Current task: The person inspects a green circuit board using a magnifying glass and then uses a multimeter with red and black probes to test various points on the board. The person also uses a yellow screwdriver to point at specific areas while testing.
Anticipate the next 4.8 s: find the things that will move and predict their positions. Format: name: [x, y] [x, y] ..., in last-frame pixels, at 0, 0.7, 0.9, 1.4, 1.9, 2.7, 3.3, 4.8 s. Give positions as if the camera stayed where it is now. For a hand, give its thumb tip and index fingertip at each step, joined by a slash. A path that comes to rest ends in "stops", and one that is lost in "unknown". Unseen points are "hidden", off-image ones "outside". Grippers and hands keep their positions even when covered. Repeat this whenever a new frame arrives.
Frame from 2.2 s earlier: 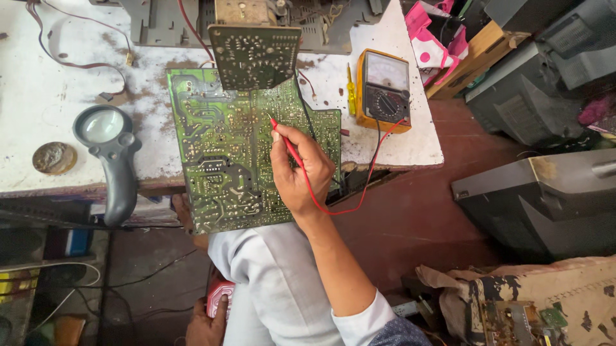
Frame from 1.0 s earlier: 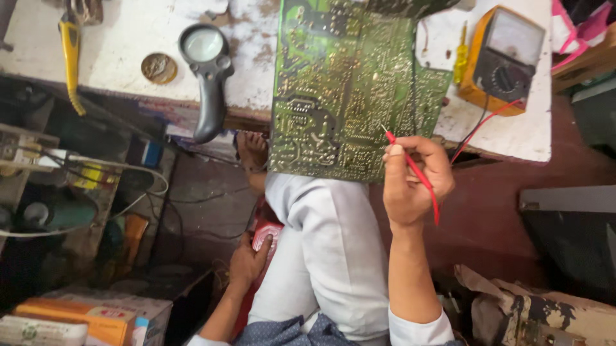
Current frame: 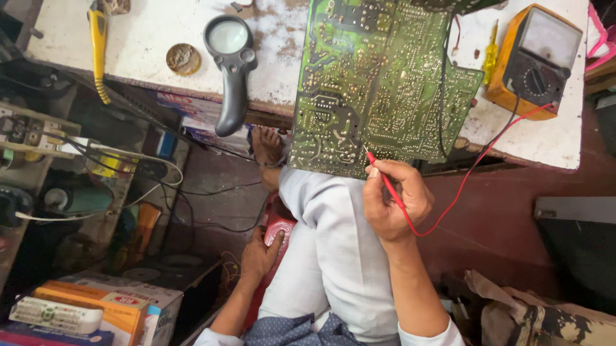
red multimeter probe: [386, 180] [392, 125] [391, 121] [391, 117] [399, 118] [399, 119] [390, 124] [383, 126]
left hand: [285, 228]/[261, 224] [286, 229]/[264, 224] [286, 228]/[261, 222] [288, 227]/[264, 221] [297, 225]/[273, 219] [293, 226]/[271, 221] [287, 228]/[261, 223] [232, 161]/[229, 152]
right hand: [376, 166]/[381, 160] [379, 112]/[387, 110] [378, 110]/[385, 106] [378, 107]/[385, 104] [387, 107]/[398, 101] [386, 108]/[394, 105] [378, 113]/[387, 110] [369, 114]/[374, 120]

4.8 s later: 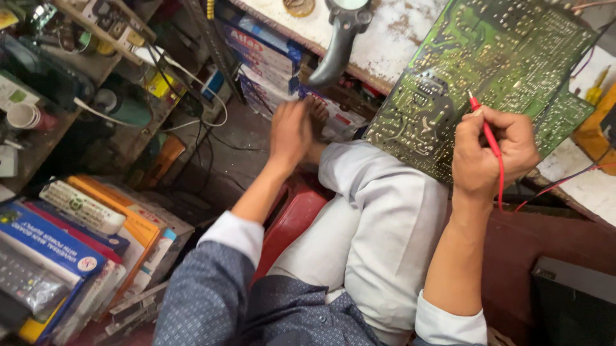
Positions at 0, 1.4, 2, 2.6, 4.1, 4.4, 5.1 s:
red multimeter probe: [486, 128] [493, 131] [504, 133] [528, 142] [527, 145] [527, 145] [562, 115]
thin metal tweezers: hidden hidden [362, 117] [482, 71] [493, 69] [493, 71] [498, 73]
left hand: [305, 117]/[305, 107] [314, 109]/[313, 104] [368, 124]/[367, 114] [485, 81]/[499, 69] [506, 79]/[513, 65] [505, 80]/[511, 69] [510, 82]/[516, 71]
right hand: [476, 111]/[480, 119] [480, 114]/[489, 115] [493, 115]/[503, 116] [522, 125]/[531, 126] [522, 127]/[532, 129] [522, 128]/[532, 130] [554, 98]/[570, 88]

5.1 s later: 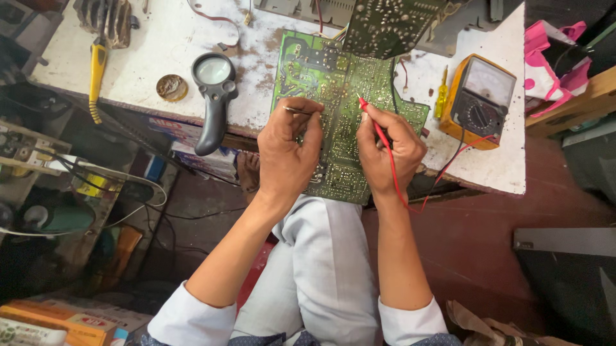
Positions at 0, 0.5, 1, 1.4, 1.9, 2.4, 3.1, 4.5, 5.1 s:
red multimeter probe: [376, 126] [375, 125] [380, 124] [379, 123] [377, 123] [370, 135] [360, 138] [360, 140] [364, 143]
right hand: [366, 114]/[370, 104] [366, 114]/[369, 103] [370, 114]/[375, 104] [369, 115]/[375, 103] [368, 116]/[374, 105] [361, 124]/[363, 117] [350, 131]/[350, 123] [349, 131]/[350, 125] [355, 132]/[357, 128]

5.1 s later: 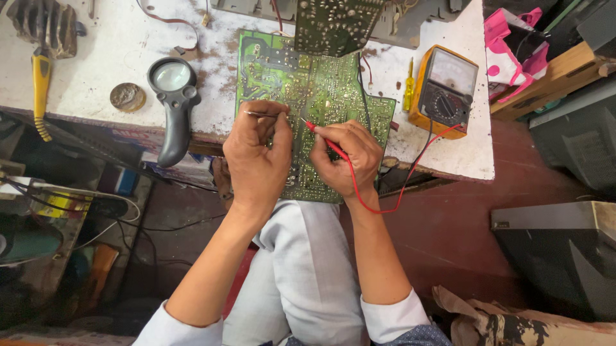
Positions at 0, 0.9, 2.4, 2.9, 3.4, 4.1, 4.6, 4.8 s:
red multimeter probe: [330, 143] [339, 122] [343, 123] [341, 136] [326, 144] [323, 139] stops
right hand: [320, 133]/[321, 129] [330, 114]/[333, 101] [334, 114]/[337, 102] [332, 125]/[334, 119] [318, 134]/[316, 129] [313, 130]/[312, 124] [319, 134]/[320, 123] [319, 134]/[320, 123]

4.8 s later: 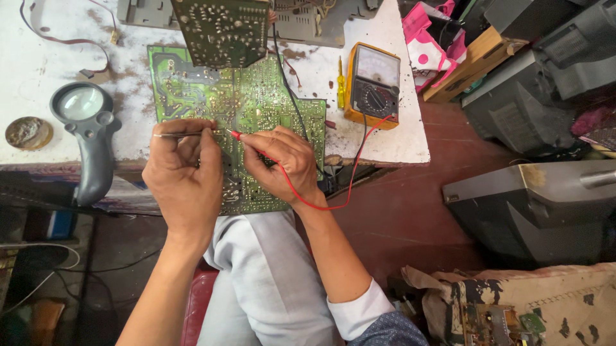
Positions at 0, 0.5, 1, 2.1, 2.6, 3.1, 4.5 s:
red multimeter probe: [257, 150] [257, 151] [263, 158] [403, 105] [395, 109] [264, 163] [267, 153]
left hand: [208, 130]/[197, 125] [196, 135]/[190, 131] [197, 136]/[190, 130] [203, 133]/[197, 128] stops
right hand: [248, 146]/[246, 135] [244, 141]/[240, 136] [253, 151]/[251, 144] [378, 100]/[386, 91] [383, 93]/[385, 87] [253, 156]/[252, 152] [256, 144]/[256, 138]

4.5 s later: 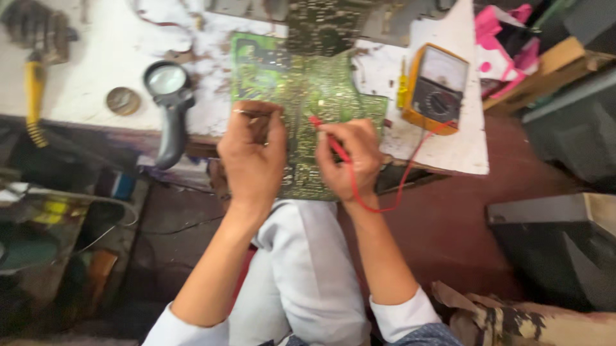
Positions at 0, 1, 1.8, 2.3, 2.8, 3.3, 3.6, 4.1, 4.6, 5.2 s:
red multimeter probe: [332, 141] [334, 120] [336, 117] [332, 119] [334, 119] [337, 117] [337, 118] [337, 119] [330, 118] [333, 126]
right hand: [322, 132]/[324, 125] [323, 114]/[328, 105] [327, 114]/[332, 105] [322, 115]/[327, 106] [323, 113]/[329, 106] [327, 113]/[331, 105] [327, 113]/[331, 105] [327, 114]/[331, 105] [321, 114]/[326, 106] [323, 118]/[327, 113]

